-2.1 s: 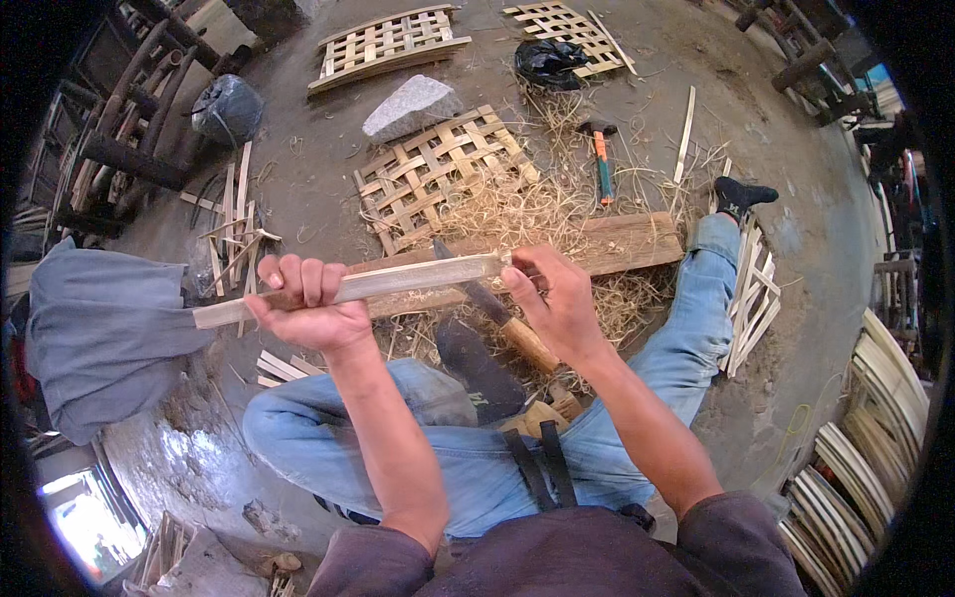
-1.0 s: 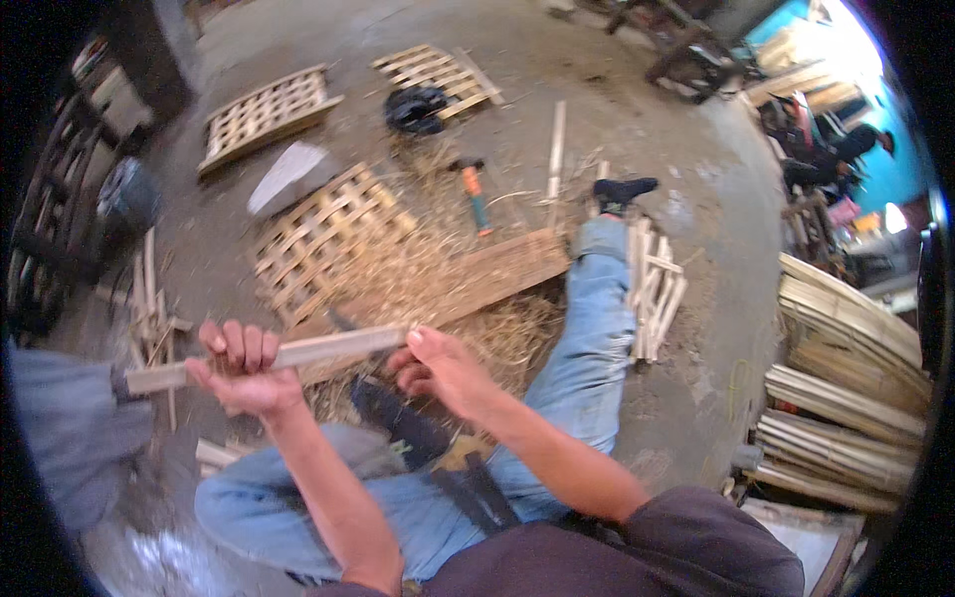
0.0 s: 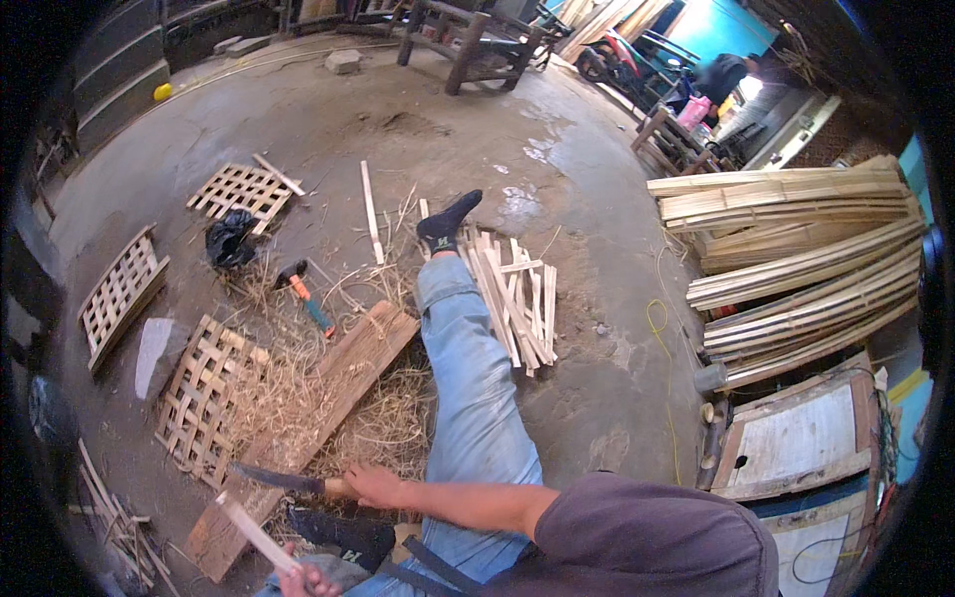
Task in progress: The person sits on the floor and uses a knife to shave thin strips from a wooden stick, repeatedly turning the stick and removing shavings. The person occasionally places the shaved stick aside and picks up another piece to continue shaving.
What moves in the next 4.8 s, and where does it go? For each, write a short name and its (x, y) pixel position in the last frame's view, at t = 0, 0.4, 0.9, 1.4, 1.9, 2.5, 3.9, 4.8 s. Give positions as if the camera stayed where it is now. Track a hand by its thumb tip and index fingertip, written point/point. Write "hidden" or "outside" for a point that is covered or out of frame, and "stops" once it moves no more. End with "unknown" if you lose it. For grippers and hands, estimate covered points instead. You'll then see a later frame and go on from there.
knife with wooden handle: (306, 484) (340, 481) (305, 512) (312, 449) (298, 465) (310, 437) (317, 425) (290, 480)
flat pale bamboo strip: (276, 554) (336, 576) (348, 574) (361, 580) (360, 585) (369, 578) (324, 560) hidden
left hand: (289, 565)/(301, 563) (319, 563)/(319, 540) (329, 553)/(346, 541) (349, 563)/(371, 566) (344, 568)/(366, 572) (366, 572)/(359, 549) (293, 543)/(307, 524) (288, 540)/(277, 519)
right hand: (363, 503)/(352, 479) (347, 488)/(349, 471) (361, 493)/(352, 479) (360, 443)/(358, 428) (378, 471)/(370, 455) (376, 449)/(372, 441) (351, 442)/(353, 423) (422, 364)/(419, 350)

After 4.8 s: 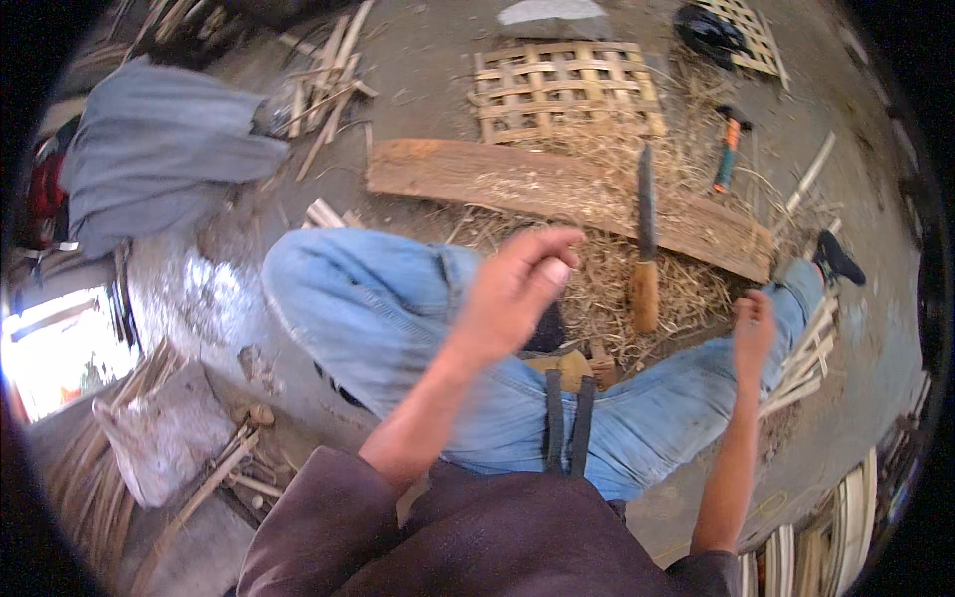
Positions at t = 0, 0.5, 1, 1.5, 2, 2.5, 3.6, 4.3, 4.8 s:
knife with wooden handle: (646, 243) (630, 234) (643, 245) (650, 251) (676, 243) (671, 292) (683, 226) (575, 207) (610, 201)
flat pale bamboo strip: hidden hidden (358, 288) (357, 289) (357, 285) (198, 249) (531, 138) (573, 172) (646, 153)
left hand: (562, 268)/(573, 240) (339, 300)/(342, 297) (382, 291)/(373, 294) (375, 308)/(367, 305) (366, 302)/(371, 298) (238, 270)/(234, 257) (507, 111)/(491, 79) (465, 119)/(496, 137) (606, 69)/(606, 113)
right hand: (741, 305)/(751, 295) (662, 289)/(679, 272) (675, 287)/(699, 268) (672, 286)/(694, 271) (677, 281)/(694, 271) (678, 273)/(688, 268) (618, 296)/(632, 270) (548, 286)/(564, 269) (574, 262)/(589, 262)

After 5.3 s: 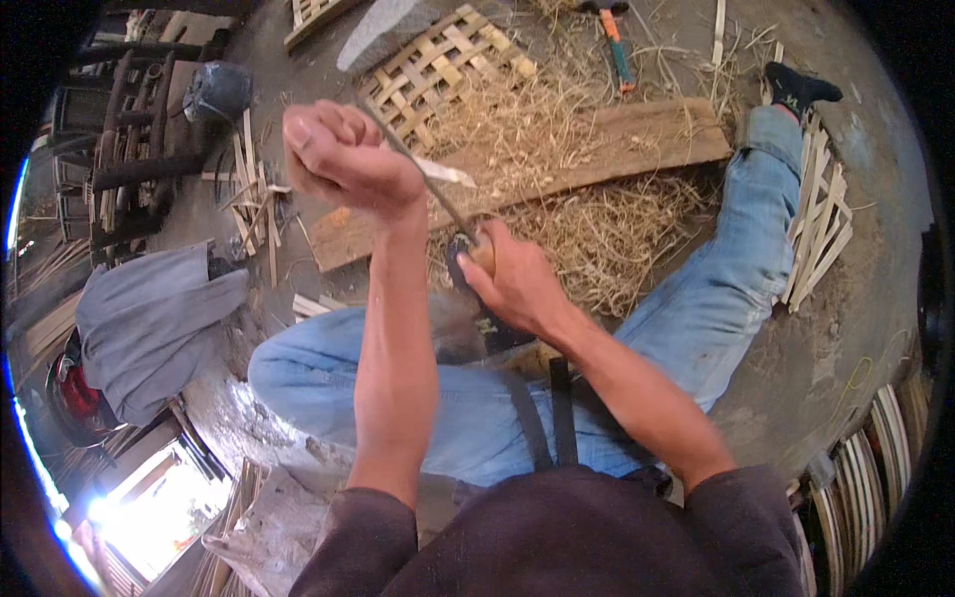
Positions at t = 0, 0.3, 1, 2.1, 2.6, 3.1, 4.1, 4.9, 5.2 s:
knife with wooden handle: (439, 196) (440, 186) (457, 191) (435, 216) (484, 201) (402, 249) (424, 239) (477, 223) (432, 232)
flat pale bamboo strip: (425, 167) (435, 174) (393, 169) (386, 212) (378, 216) (383, 219) (382, 218) (387, 222) (380, 216)
left hand: (280, 122)/(337, 142) (285, 116)/(332, 143) (266, 133)/(308, 158) (232, 249)/(278, 255) (243, 256)/(266, 226) (252, 261)/(271, 250) (253, 257)/(261, 238) (268, 251)/(277, 233) (260, 236)/(276, 217)
right hand: (474, 261)/(498, 252) (467, 250)/(490, 234) (465, 254)/(496, 238) (476, 273)/(486, 258) (505, 253)/(516, 240) (463, 289)/(479, 278) (478, 280)/(493, 266) (483, 288)/(493, 277) (494, 277)/(507, 264)

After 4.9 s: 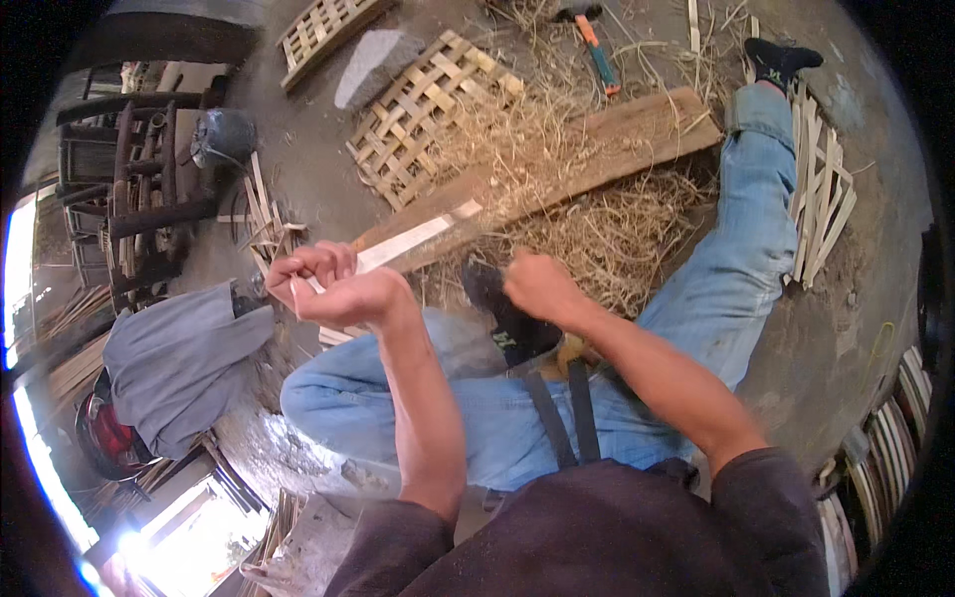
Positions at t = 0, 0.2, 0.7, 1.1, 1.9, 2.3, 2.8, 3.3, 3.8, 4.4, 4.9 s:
knife with wooden handle: (480, 239) (440, 253) (447, 242) (439, 252) (450, 243) (484, 229) (490, 233) (508, 219) (458, 240) (480, 243) (504, 232)
flat pale bamboo strip: (391, 248) (384, 244) (393, 239) (386, 239) (387, 244) (392, 238) (385, 246) (359, 259) (380, 253) stops
left hand: (289, 284)/(296, 268) (281, 272)/(293, 254) (284, 288)/(312, 284) (270, 292)/(296, 291) (279, 294)/(303, 294) (283, 285)/(306, 282) (285, 287)/(309, 282) (257, 322)/(282, 314) (273, 293)/(294, 288) (272, 299)/(294, 296) (268, 327)/(308, 277)
right hand: (494, 299)/(503, 287) (503, 287)/(514, 273) (474, 285)/(487, 270) (485, 291)/(496, 280) (502, 279)/(511, 270) (510, 271)/(519, 258) (521, 274)/(527, 260) (533, 265)/(544, 255) (486, 294)/(496, 279) (513, 285)/(524, 271) (541, 278)/(550, 263)

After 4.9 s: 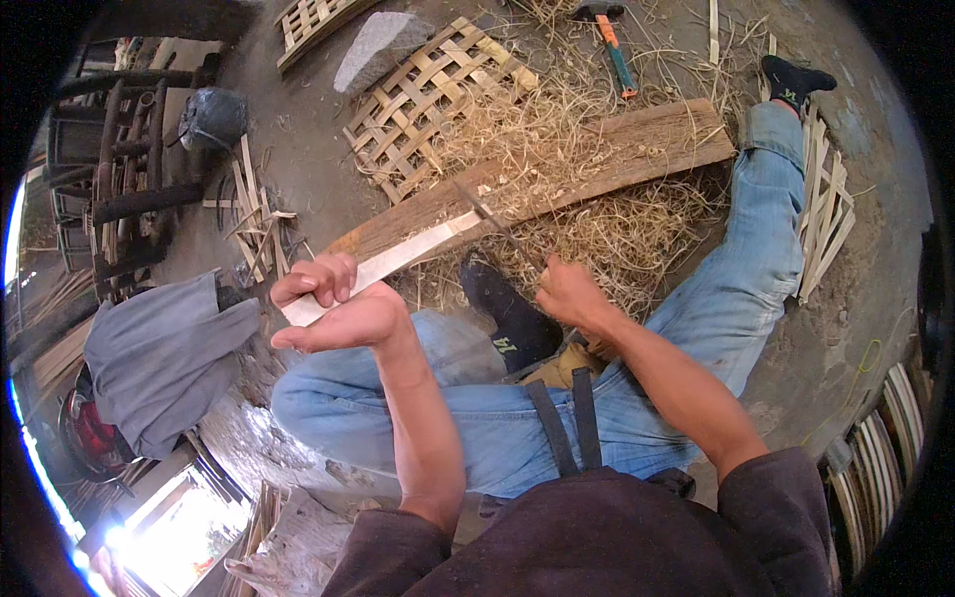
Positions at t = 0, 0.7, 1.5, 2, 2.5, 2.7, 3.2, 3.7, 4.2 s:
knife with wooden handle: (510, 236) (440, 268) (441, 287) (460, 257) (492, 242) (512, 241) (512, 244) (444, 271) (450, 266)
flat pale bamboo strip: (385, 261) (371, 268) (371, 267) (369, 268) (368, 265) (364, 266) (355, 274) (361, 264) (361, 264)
left hand: (263, 342)/(308, 285) (247, 319)/(279, 312) (240, 324)/(277, 323) (239, 314)/(276, 311) (244, 316)/(280, 314) (246, 315)/(281, 315) (245, 322)/(276, 318) stops
right hand: (547, 286)/(556, 271) (470, 318)/(484, 300) (483, 324)/(492, 304) (501, 302)/(509, 283) (529, 288)/(539, 270) (543, 289)/(552, 276) (551, 287)/(560, 268) (484, 309)/(495, 294) (503, 302)/(512, 289)

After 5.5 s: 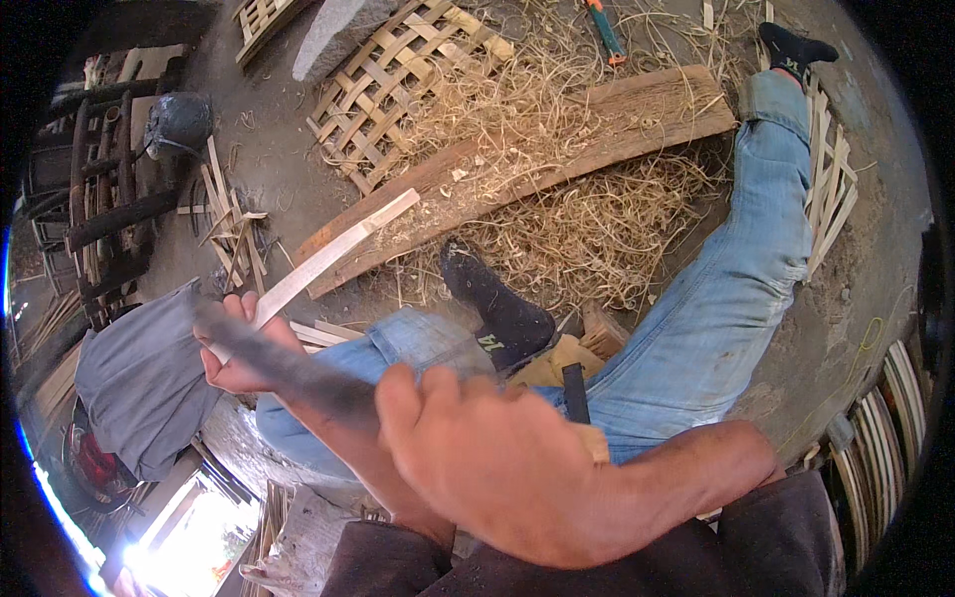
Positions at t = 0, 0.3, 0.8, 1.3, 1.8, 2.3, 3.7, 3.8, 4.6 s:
knife with wooden handle: (351, 400) (445, 226) (438, 246) (462, 246) (493, 226) (449, 244) (425, 235) (475, 211) (579, 9)
flat pale bamboo strip: (318, 261) (314, 274) (323, 270) (324, 270) (312, 281) (306, 291) (309, 293) (311, 284) (482, 201)
left hand: (203, 349)/(224, 337) (206, 361)/(237, 349) (221, 351)/(244, 348) (225, 353)/(246, 349) (215, 373)/(234, 368) (224, 366)/(241, 360) (219, 378)/(239, 376) (218, 377)/(237, 374) (277, 281)/(301, 246)
right hand: (436, 394)/(445, 373) (467, 273)/(479, 257) (485, 281)/(498, 264) (509, 277)/(522, 259) (528, 262)/(540, 248) (492, 281)/(503, 266) (481, 278)/(494, 260) (496, 263)/(509, 244) (543, 72)/(548, 63)

